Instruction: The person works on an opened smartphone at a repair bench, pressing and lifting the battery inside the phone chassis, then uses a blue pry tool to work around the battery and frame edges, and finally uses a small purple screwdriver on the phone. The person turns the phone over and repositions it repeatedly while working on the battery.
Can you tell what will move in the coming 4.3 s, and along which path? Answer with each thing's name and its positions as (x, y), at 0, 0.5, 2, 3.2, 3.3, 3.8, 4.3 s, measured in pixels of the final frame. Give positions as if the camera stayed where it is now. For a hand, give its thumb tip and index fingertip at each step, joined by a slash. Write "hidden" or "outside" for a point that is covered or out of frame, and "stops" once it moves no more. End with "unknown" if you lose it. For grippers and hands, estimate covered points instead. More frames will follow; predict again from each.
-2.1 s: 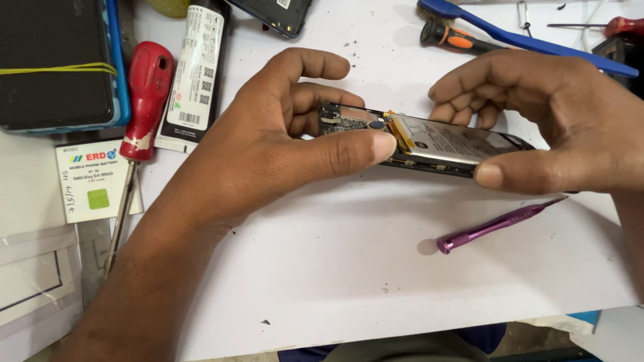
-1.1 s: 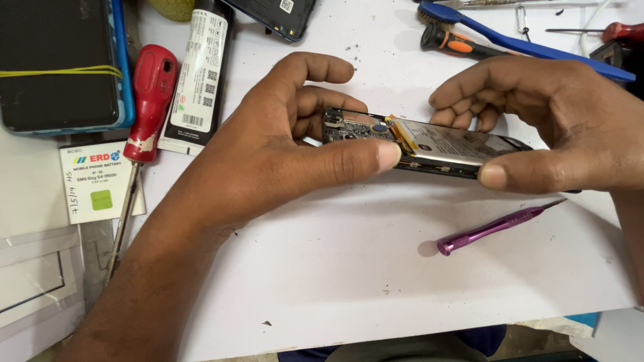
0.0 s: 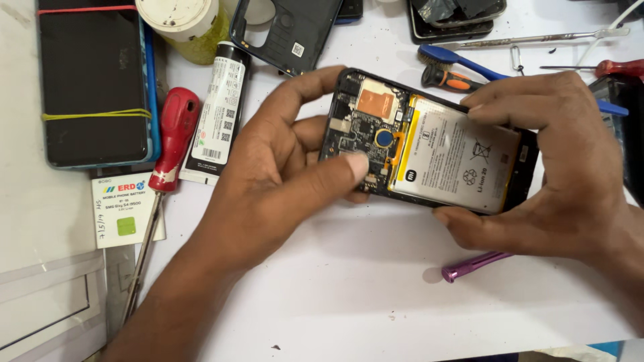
opened smartphone with exposed battery and circuit board: (431, 144) (404, 124) (412, 183) (410, 183) (410, 183) (405, 191) (408, 189)
left hand: (355, 171)/(346, 81) (393, 182)/(396, 158) (357, 157)/(373, 144) (365, 164)/(372, 140) (369, 162)/(372, 140) (381, 157)/(367, 144) (331, 134)/(368, 105)
right hand: (445, 202)/(486, 111) (423, 196)/(480, 110) (443, 197)/(435, 182) (441, 197)/(435, 186) (440, 199)/(433, 184) (436, 207)/(422, 190) (439, 204)/(431, 187)

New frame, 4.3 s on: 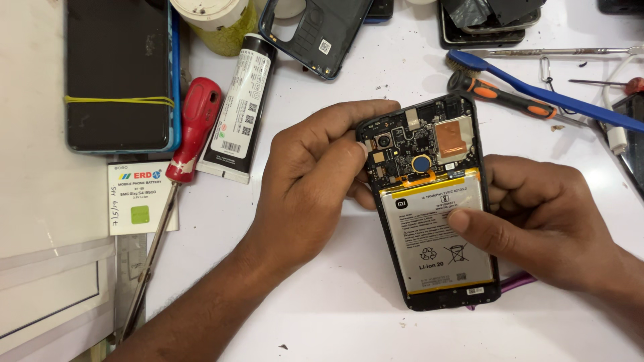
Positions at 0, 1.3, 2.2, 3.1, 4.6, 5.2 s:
opened smartphone with exposed battery and circuit board: (430, 203) (432, 204) (430, 205) (444, 172) (453, 207) (451, 209)
left hand: (357, 143)/(396, 115) (367, 153)/(400, 123) (374, 155)/(395, 130) (417, 199)/(411, 158) (427, 237)/(434, 192) (423, 236)/(431, 192)
right hand: (459, 220)/(449, 201) (460, 219)/(452, 202) (460, 222)/(442, 202) (470, 191)/(456, 176) (522, 177)/(474, 152) (526, 196)/(485, 156)

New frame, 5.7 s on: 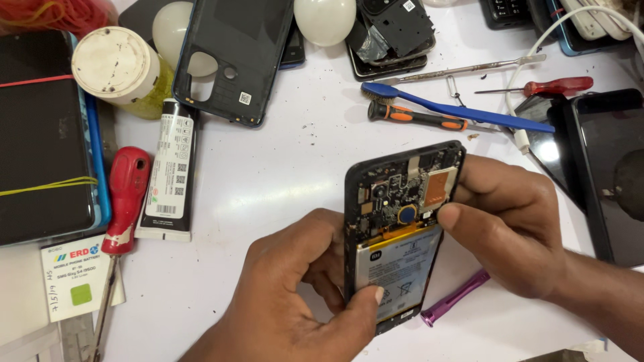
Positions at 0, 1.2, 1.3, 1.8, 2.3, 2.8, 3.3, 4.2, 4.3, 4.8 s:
opened smartphone with exposed battery and circuit board: (399, 241) (402, 245) (402, 247) (406, 254) (396, 244) (384, 240) (386, 235) (389, 230) (387, 230) (355, 244)
left hand: (374, 299)/(367, 254) (376, 303)/(368, 252) (375, 303)/(368, 249) (378, 310)/(377, 243) (368, 294)/(361, 252) (354, 287)/(358, 248) (352, 286)/(358, 243) (353, 286)/(359, 238) (353, 282)/(358, 234) (341, 249)/(344, 184)
right hand: (453, 212)/(423, 204) (463, 216)/(423, 208) (463, 215)/(423, 206) (464, 218)/(430, 210) (466, 217)/(416, 189) (452, 205)/(414, 188) (447, 202)/(417, 187) (446, 202)/(427, 200) (445, 202)/(421, 197) (422, 222)/(395, 209)

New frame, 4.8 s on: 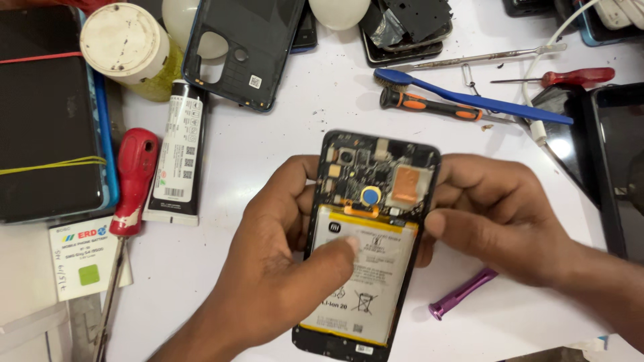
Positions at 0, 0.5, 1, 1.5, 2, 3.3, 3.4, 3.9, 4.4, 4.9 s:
opened smartphone with exposed battery and circuit board: (364, 242) (342, 253) (342, 253) (339, 253) (345, 252) (360, 230) (364, 201) (378, 156) (385, 158) (387, 159)
left hand: (351, 247)/(355, 180) (380, 238)/(350, 189) (381, 238)/(345, 190) (379, 233)/(342, 189) (383, 233)/(341, 196) (386, 247)/(320, 188) (386, 222)/(318, 161) (387, 167)/(337, 124) (379, 172)/(337, 125) (380, 178)/(339, 134)
right hand: (434, 221)/(406, 207) (413, 237)/(402, 226) (410, 238)/(398, 223) (412, 232)/(395, 224) (404, 242)/(394, 224) (417, 231)/(394, 197) (418, 204)/(399, 159) (417, 167)/(408, 118) (421, 167)/(412, 119) (419, 173)/(410, 122)

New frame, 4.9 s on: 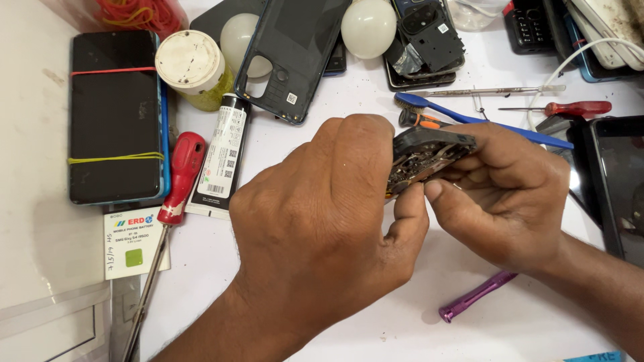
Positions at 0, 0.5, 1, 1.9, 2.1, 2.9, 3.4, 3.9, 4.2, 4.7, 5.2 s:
opened smartphone with exposed battery and circuit board: (410, 168) (412, 168) (421, 163) (402, 164) (380, 144) (375, 161) (374, 167) (374, 168) (372, 163) (362, 149) (355, 137)
left hand: (405, 180)/(377, 140) (408, 180)/(381, 138) (399, 179)/(382, 144) (408, 184)/(372, 139) (381, 180)/(344, 123) (379, 179)/(368, 143) (381, 184)/(373, 151) (381, 180)/(373, 149) (377, 173)/(368, 143) (367, 157)/(356, 127) (359, 142)/(348, 113)
right hand: (435, 183)/(429, 139) (436, 181)/(433, 137) (435, 176)/(432, 145) (432, 174)/(429, 153) (442, 150)/(431, 132) (441, 157)/(418, 138) (439, 160)/(414, 141) (429, 168)/(405, 140) (421, 177)/(398, 154) (399, 207)/(379, 179) (394, 224)/(374, 191)

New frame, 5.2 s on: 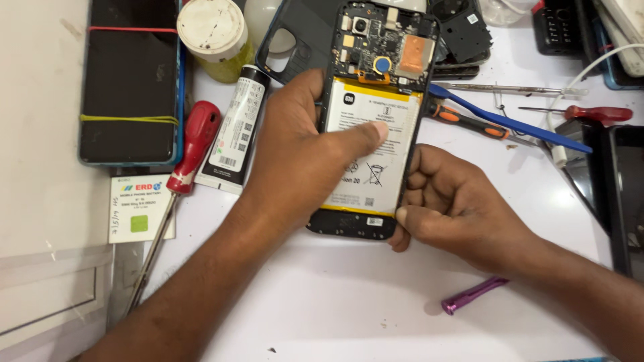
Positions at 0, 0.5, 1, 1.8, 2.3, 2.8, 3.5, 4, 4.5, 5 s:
opened smartphone with exposed battery and circuit board: (373, 123) (373, 120) (383, 112) (399, 152) (406, 163) (399, 171) (399, 171) (391, 187) (391, 187) (396, 173)
left hand: (381, 126)/(371, 97) (383, 113)/(372, 88) (367, 97)/(374, 86) (306, 102)/(348, 116) (332, 126)/(355, 111) (337, 133)/(353, 125) (327, 133)/(351, 121) (331, 121)/(346, 116) (330, 124)/(349, 118) (324, 119)/(352, 114)
right hand: (403, 215)/(385, 181) (416, 210)/(394, 184) (434, 162)/(405, 163) (402, 237)/(449, 120) (419, 236)/(456, 124) (418, 240)/(449, 129) (417, 240)/(448, 131) (414, 248)/(437, 143) (414, 250)/(434, 140) (418, 245)/(433, 137)

